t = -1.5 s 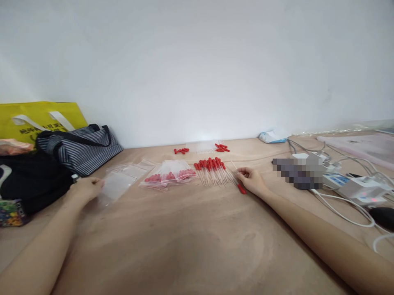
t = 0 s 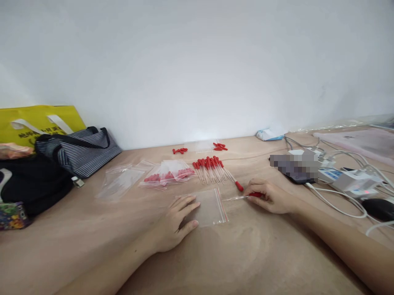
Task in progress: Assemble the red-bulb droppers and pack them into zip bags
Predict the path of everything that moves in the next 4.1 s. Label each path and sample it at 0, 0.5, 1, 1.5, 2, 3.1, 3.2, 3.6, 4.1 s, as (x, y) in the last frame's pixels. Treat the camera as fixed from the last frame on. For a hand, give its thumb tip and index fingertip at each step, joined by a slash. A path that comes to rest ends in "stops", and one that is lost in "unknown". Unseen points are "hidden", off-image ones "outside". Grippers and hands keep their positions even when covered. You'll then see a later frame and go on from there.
red-bulb dropper: (247, 196) (225, 201) (207, 206) stops
red-bulb dropper: (235, 181) (235, 181) (235, 181) (235, 181) (238, 177) (238, 189) (231, 191) (211, 198) (212, 197)
left hand: (194, 224)/(201, 204) (197, 223)/(201, 203) (199, 219)/(204, 202) (185, 214)/(190, 204) (188, 214)/(195, 202) (188, 216)/(194, 201) stops
right hand: (250, 199)/(243, 200) (230, 206)/(225, 205) (221, 205)/(220, 194) (233, 187)/(232, 181) (243, 182)/(242, 177) (246, 190)/(238, 191) (238, 193)/(231, 192) (220, 198)/(219, 191) (219, 201)/(219, 185)

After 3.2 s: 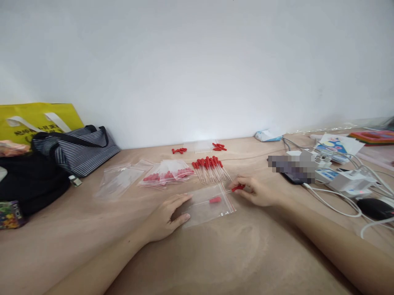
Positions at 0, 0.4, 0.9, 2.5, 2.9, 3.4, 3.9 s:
red-bulb dropper: (231, 190) (211, 196) (212, 196) (206, 197) stops
red-bulb dropper: hidden hidden (223, 169) (236, 165) (240, 181) (233, 187) (219, 200)
right hand: (238, 192)/(231, 192) (220, 198)/(219, 190) (218, 200)/(218, 185) (234, 164)/(236, 155) (239, 178)/(244, 171) (238, 178)/(237, 180) (226, 199)/(225, 196)

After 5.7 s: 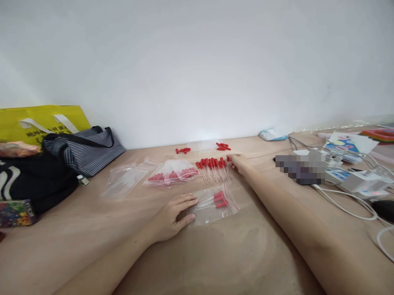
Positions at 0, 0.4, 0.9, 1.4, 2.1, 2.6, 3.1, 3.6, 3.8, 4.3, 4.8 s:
red-bulb dropper: hidden (242, 167) (243, 184) (233, 190) (215, 200) stops
red-bulb dropper: hidden hidden hidden hidden (227, 169) (227, 169) (232, 166) (238, 164) (240, 168) (243, 179) (245, 184)

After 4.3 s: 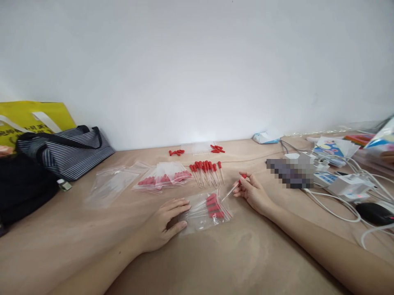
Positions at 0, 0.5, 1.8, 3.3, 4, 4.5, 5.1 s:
clear zip bag: (204, 211) (205, 211) (205, 211) (182, 228) (149, 177) (154, 177) (154, 177)
clear zip bag: hidden hidden hidden (104, 187) (104, 187) (114, 179) (118, 167)
red-bulb dropper: (237, 184) (239, 190) (214, 204) hidden hidden hidden hidden
right hand: (239, 176)/(241, 173) (243, 185)/(244, 183) (219, 200)/(219, 205) (210, 204)/(214, 203) (230, 220)/(227, 214) (230, 220)/(226, 215) (227, 202)/(228, 202)

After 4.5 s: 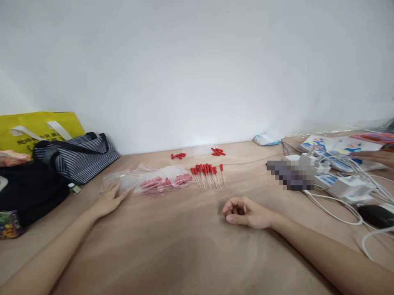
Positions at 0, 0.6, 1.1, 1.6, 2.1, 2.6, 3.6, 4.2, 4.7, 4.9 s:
clear zip bag: (120, 182) (123, 172) (207, 218) (209, 216) stops
red-bulb dropper: (222, 173) (222, 173) (222, 173) (227, 172) (240, 185) (234, 188) (207, 215) stops
red-bulb dropper: hidden hidden hidden hidden hidden hidden hidden (218, 174) (227, 177) (237, 184)
left hand: (127, 188)/(120, 182) (113, 182)/(113, 166) (191, 229)/(198, 206) (197, 235)/(206, 217) (193, 230)/(202, 213) (194, 231)/(201, 212) (195, 232)/(201, 210) (192, 230)/(201, 225) (193, 231)/(201, 216) (193, 231)/(202, 216)
right hand: (228, 221)/(225, 217) (226, 203)/(227, 204) (231, 180)/(232, 178) (223, 169)/(224, 165) (240, 180)/(244, 175) (235, 184)/(243, 182) (218, 215)/(217, 215) (218, 167)/(218, 167) (230, 164)/(231, 169) (241, 171)/(242, 175)

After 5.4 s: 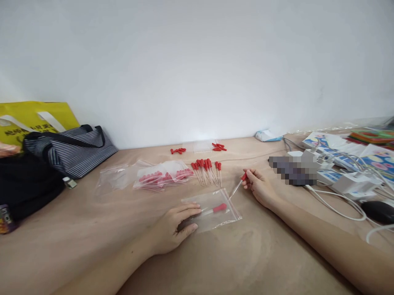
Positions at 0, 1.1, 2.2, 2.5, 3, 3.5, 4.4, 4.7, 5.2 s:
red-bulb dropper: (240, 183) (210, 206) stops
red-bulb dropper: hidden (220, 172) (248, 181) (243, 182) (221, 192) (210, 200) stops
red-bulb dropper: hidden hidden (218, 172) (218, 172) (218, 172) (218, 172) (236, 169) (244, 185) (237, 193)
left hand: (195, 226)/(203, 213) (196, 217)/(205, 206) (197, 219)/(204, 207) (197, 220)/(204, 208) (195, 219)/(200, 194) (196, 220)/(203, 203) (197, 224)/(203, 207) stops
right hand: (246, 170)/(245, 172) (229, 176)/(229, 179) (257, 169)/(256, 170) (251, 170)/(251, 171) (231, 185)/(234, 184) (221, 195)/(221, 198) (235, 160)/(237, 162) (248, 173)/(248, 172) (245, 182)/(247, 181)

